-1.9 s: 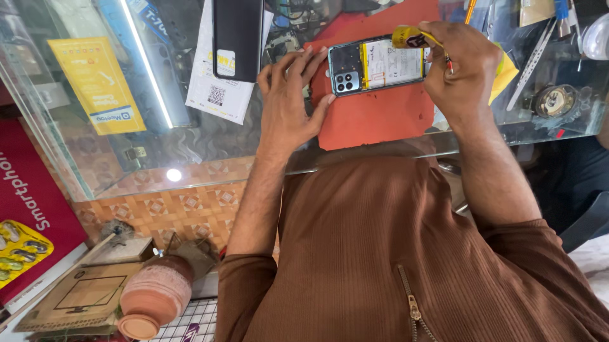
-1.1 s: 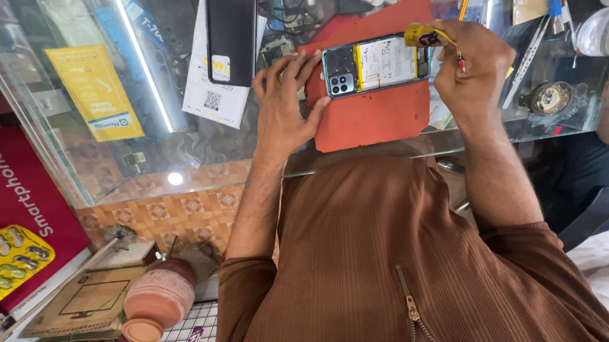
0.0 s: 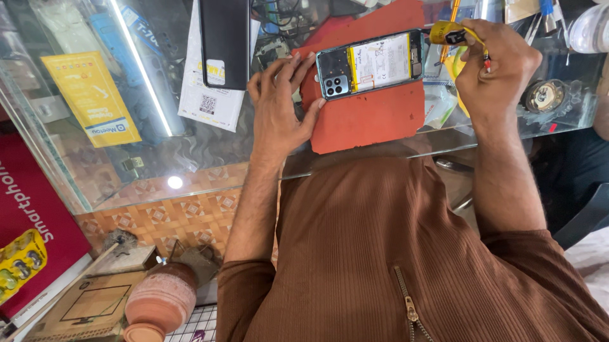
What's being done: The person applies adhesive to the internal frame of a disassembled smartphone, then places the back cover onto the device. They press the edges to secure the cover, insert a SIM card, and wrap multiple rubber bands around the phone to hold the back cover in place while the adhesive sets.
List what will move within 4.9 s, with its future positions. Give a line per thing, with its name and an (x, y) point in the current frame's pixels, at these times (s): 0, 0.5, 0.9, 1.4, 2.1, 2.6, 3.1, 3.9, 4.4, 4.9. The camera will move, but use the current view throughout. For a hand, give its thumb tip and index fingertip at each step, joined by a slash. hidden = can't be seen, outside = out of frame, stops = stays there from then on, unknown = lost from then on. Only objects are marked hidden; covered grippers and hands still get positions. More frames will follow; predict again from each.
yellow glue tube: (456, 34) (460, 46) (462, 66) (458, 85) (366, 112) (362, 110) (369, 108) (386, 105) (389, 104) (394, 103)
right hand: (485, 47)/(465, 25) (488, 60)/(472, 40) (487, 79)/(471, 59) (480, 97)/(469, 78) (389, 117)/(371, 102) (386, 115)/(368, 100) (392, 112)/(377, 99) (406, 111)/(394, 96) (411, 111)/(398, 96) (414, 113)/(402, 95)

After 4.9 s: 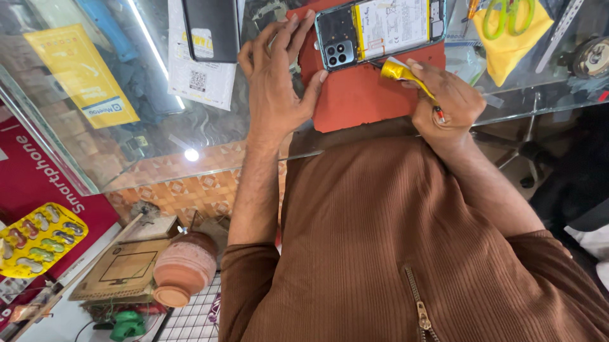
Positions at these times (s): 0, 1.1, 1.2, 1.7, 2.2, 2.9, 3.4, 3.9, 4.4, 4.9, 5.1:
yellow glue tube: (406, 74) (435, 68) (437, 68) (456, 65) (485, 58) (488, 23) outside (485, 14) (404, 47) (360, 35) (365, 31)
right hand: (430, 85)/(416, 64) (453, 80)/(448, 59) (455, 81)/(451, 58) (474, 80)/(469, 57) (500, 70)/(502, 50) (508, 40)/(503, 15) (502, 10)/outside (509, 28)/outside (424, 54)/(413, 32) (391, 49)/(364, 21) (396, 49)/(374, 20)

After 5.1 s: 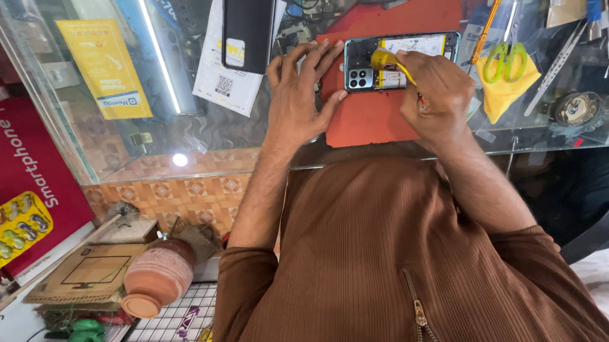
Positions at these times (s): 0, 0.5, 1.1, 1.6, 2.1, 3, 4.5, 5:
yellow glue tube: (392, 61) (418, 61) (345, 119) (357, 138) (385, 131) (290, 115) (338, 116) (378, 136)
left hand: (344, 95)/(330, 43) (346, 98)/(330, 49) (342, 108)/(349, 96) (387, 126)/(366, 137) (412, 141)/(393, 115) (318, 106)/(302, 100) (369, 109)/(351, 100) (402, 133)/(390, 122)
right hand: (416, 80)/(402, 52) (436, 78)/(427, 54) (452, 103)/(457, 82) outside outside (579, 101)/(583, 91) (607, 73)/outside unknown

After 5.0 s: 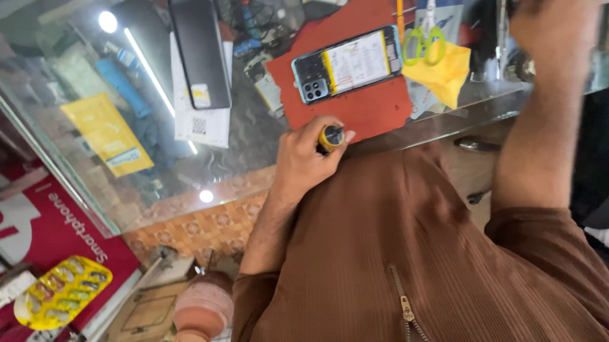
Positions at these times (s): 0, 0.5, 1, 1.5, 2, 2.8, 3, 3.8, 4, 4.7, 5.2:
yellow glue tube: (328, 141) (326, 158) (333, 167) (333, 167) (333, 164) (338, 156) (341, 157) (345, 158) (344, 162) (447, 22) outside
small white glue cap: hidden hidden (380, 155) (376, 158) (371, 152) (362, 151) (364, 152) (370, 154) (367, 156) hidden hidden
green-handled scissors: (426, 37) (426, 37) (426, 37) (426, 37) (426, 37) (426, 37) (426, 37) (426, 37) (426, 37) (423, 34) (489, 4)
yellow cloth: (441, 72) (441, 72) (441, 72) (441, 72) (441, 72) (441, 72) (441, 72) (441, 72) (441, 72) (424, 80) (476, 54)
left hand: (350, 133)/(335, 126) (364, 157)/(340, 148) (355, 161)/(346, 153) (354, 159)/(345, 154) (352, 157)/(343, 151) (345, 160)/(339, 145) (343, 154)/(337, 146) (352, 157)/(339, 145) (366, 168)/(348, 158) (339, 126)/(273, 64) (268, 89)/(189, 66)

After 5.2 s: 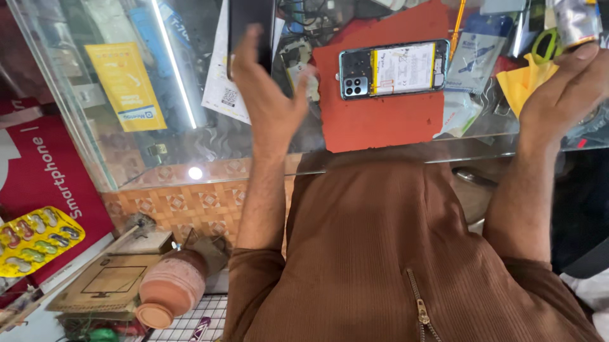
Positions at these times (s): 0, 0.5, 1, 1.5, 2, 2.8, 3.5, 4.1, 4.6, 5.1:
yellow glue tube: (577, 21) (553, 33) stops
phone back cover, teal outside and black inside: (251, 31) (287, 46) (382, 101) (382, 106) (398, 109) (394, 94) (312, 89) (360, 124) (390, 148) (406, 137)
white envelope with QR code: (231, 74) (237, 53) (251, 69) stops
left hand: (319, 73)/(251, 31) (292, 87)/(228, 51) (356, 138)/(310, 131) (357, 143)/(306, 130) (371, 151)/(318, 131) (366, 155)/(321, 97) (317, 137)/(349, 93) (313, 183)/(377, 132) (330, 200)/(392, 173) (362, 176)/(347, 113)
right hand: (581, 49)/(572, 50) (485, 75)/(496, 60) (423, 97)/(435, 97) (488, 86)/(484, 106) (459, 105)/(459, 114) (447, 217)/(463, 215) (471, 200)/(468, 211) (432, 147)/(441, 112) (496, 90)/(471, 102) (460, 118)/(468, 94)

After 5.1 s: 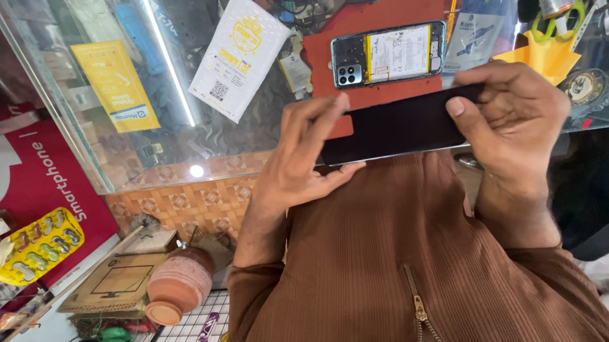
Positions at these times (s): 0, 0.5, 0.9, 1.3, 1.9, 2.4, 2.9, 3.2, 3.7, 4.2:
phone back cover, teal outside and black inside: (400, 124) (394, 121) (384, 127) (381, 145) (386, 152) (384, 149) (389, 152) (389, 156) (390, 141) (440, 81)
left hand: (357, 167)/(337, 102) (326, 137)/(315, 111) (317, 126)/(312, 109) (336, 137)/(330, 123) (343, 140)/(338, 122) (350, 141)/(342, 123) (340, 143)/(333, 126) (333, 144)/(328, 129) (338, 134)/(336, 121) (329, 108)/(320, 74)
right hand: (457, 102)/(464, 75) (471, 95)/(477, 87) (452, 92)/(418, 108) (402, 124)/(407, 114) (409, 121)/(407, 116) (405, 111)/(410, 114) (454, 100)/(442, 117) (454, 119)/(454, 105) (441, 117)/(394, 127) (472, 101)/(430, 70)

